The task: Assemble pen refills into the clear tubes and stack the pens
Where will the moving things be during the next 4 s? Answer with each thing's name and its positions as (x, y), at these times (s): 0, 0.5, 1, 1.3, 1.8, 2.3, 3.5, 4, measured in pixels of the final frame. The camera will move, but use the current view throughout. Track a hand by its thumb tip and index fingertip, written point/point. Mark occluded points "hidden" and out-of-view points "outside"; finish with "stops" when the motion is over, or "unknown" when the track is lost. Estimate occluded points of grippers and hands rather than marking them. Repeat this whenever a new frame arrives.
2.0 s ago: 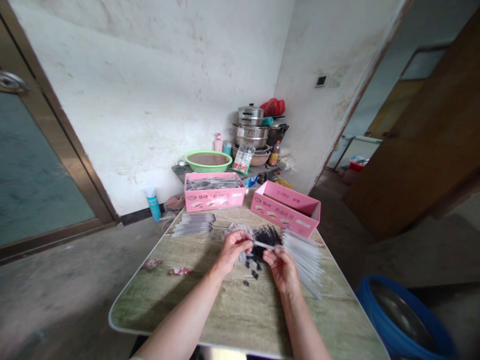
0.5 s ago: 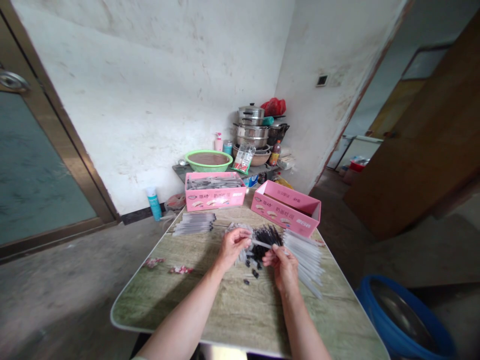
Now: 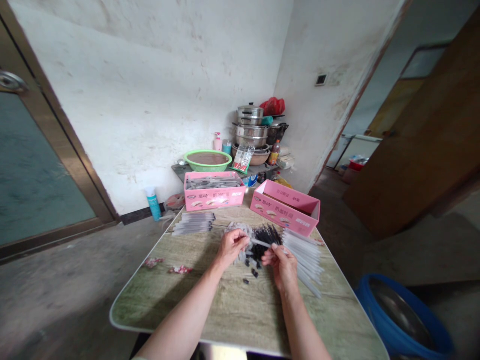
clear pen tube: (262, 243) (262, 243) (262, 243) (262, 244) (267, 246) (270, 251) stops
left hand: (251, 239)/(249, 241) (251, 239)/(249, 242) (251, 239)/(250, 243) (251, 240)/(249, 246) (257, 249)/(253, 251) (248, 256)/(247, 253) (255, 261)/(255, 261) (255, 259)/(258, 260)

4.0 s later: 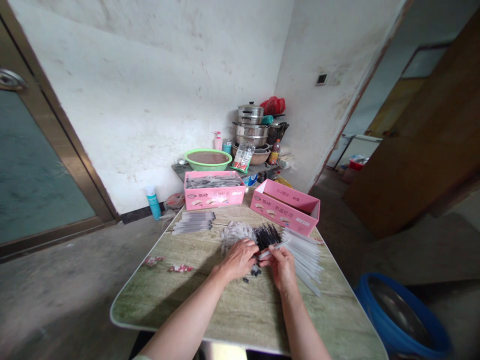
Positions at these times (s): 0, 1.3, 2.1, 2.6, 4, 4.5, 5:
clear pen tube: (269, 253) (251, 248) (250, 247) (189, 233) hidden hidden hidden
left hand: (255, 258)/(258, 259) (245, 232)/(243, 235) (250, 234)/(247, 235) (174, 225)/(173, 223) (203, 226)/(207, 221) (240, 242)/(245, 242) (242, 243)/(247, 242)
right hand: (270, 246)/(269, 251) (251, 253)/(250, 264) (256, 251)/(250, 262) (258, 252)/(256, 261) (269, 248)/(266, 251) (262, 253)/(261, 253) (268, 248)/(267, 249)

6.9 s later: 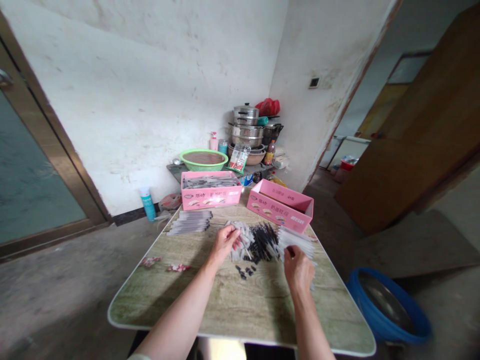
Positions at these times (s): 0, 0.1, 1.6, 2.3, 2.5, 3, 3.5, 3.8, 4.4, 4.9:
clear pen tube: hidden (294, 256) (280, 238) (263, 244) (258, 247) (259, 245) (253, 242) (251, 245) (264, 238) (247, 243)
black-tipped pen refill: (239, 237) (239, 238) (259, 243) hidden hidden hidden hidden hidden hidden hidden
left hand: (242, 230)/(239, 236) (241, 229)/(238, 235) (253, 252)/(258, 249) (248, 238)/(252, 238) (238, 227)/(249, 228) (246, 236)/(248, 235) (240, 231)/(239, 230) (242, 232)/(242, 226) (247, 259)/(251, 257) (233, 229)/(230, 227)
right hand: (288, 251)/(286, 253) (296, 261)/(294, 263) (280, 239)/(281, 239) (265, 244)/(265, 244) (258, 248)/(260, 246) (258, 246)/(259, 244) (266, 242)/(266, 239) (256, 247)/(254, 251) (266, 242)/(263, 246) (255, 250)/(251, 249)

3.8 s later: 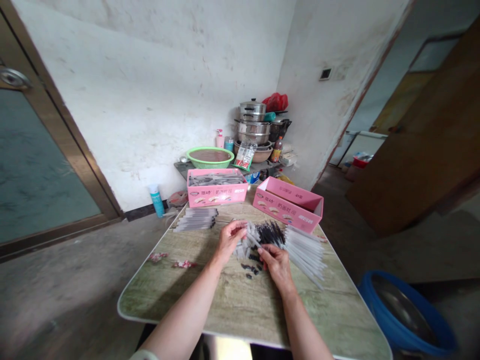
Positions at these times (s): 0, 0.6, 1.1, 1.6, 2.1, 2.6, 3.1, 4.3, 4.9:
clear pen tube: (257, 244) (271, 237) (252, 243) stops
left hand: (247, 231)/(247, 225) (252, 258)/(256, 257) (239, 228)/(236, 225) (239, 226)/(238, 226) (241, 227)/(240, 227) (241, 227)/(240, 227) (242, 229)/(241, 228) (241, 226)/(243, 225) (239, 224)/(241, 226)
right hand: (262, 247)/(259, 250) (272, 242)/(269, 246) (260, 249)/(257, 248) (260, 249)/(256, 248) (260, 249)/(255, 248) stops

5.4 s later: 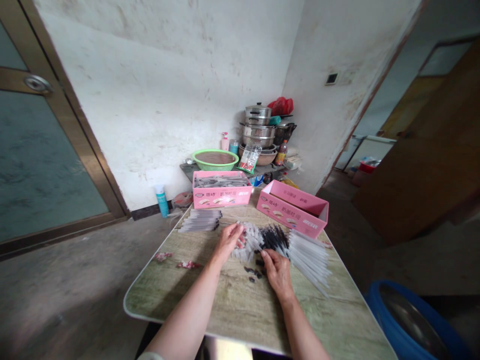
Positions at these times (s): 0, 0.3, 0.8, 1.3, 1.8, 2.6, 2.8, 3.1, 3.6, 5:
clear pen tube: (257, 245) (257, 245) (258, 245) (264, 246) (274, 249) (275, 249) (275, 249) (275, 249) (272, 248) (199, 228)
left hand: (244, 227)/(246, 231) (247, 230)/(246, 234) (247, 229)/(246, 233) (252, 239)/(252, 236) (251, 247)/(254, 244) (256, 246)/(259, 245) (258, 247)/(259, 245) (259, 246)/(260, 246) (261, 245)/(258, 254) (190, 223)/(192, 226)
right hand: (264, 252)/(260, 260) (264, 251)/(260, 259) (266, 251)/(260, 257) (265, 252)/(265, 263) (276, 248)/(276, 253) (277, 247)/(276, 248) (275, 247)/(275, 248) (275, 248)/(274, 248) (274, 247)/(270, 252) (277, 247)/(270, 248)

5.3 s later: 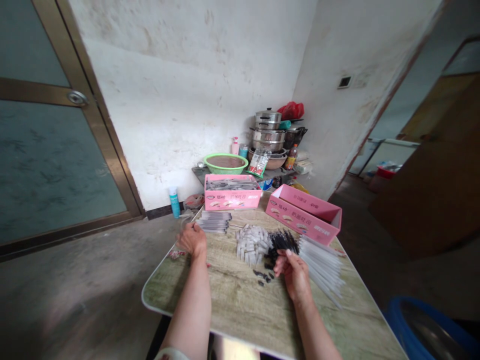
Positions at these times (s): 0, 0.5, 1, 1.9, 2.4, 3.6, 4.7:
clear pen tube: hidden hidden hidden hidden (305, 260) (285, 249) (285, 252)
black-tipped pen refill: hidden hidden hidden (287, 255) hidden (271, 250) hidden
left hand: (196, 226)/(195, 225) (237, 228)/(241, 222) (264, 248)/(269, 249) (264, 238)/(262, 243) (263, 238)/(264, 241) (269, 247)/(271, 255) (271, 249)/(274, 251)
right hand: (288, 252)/(280, 253) (308, 253)/(300, 255) (282, 259)/(281, 263) (289, 256)/(287, 255) (302, 264)/(302, 264) (284, 253)/(283, 253) (293, 251)/(293, 255)

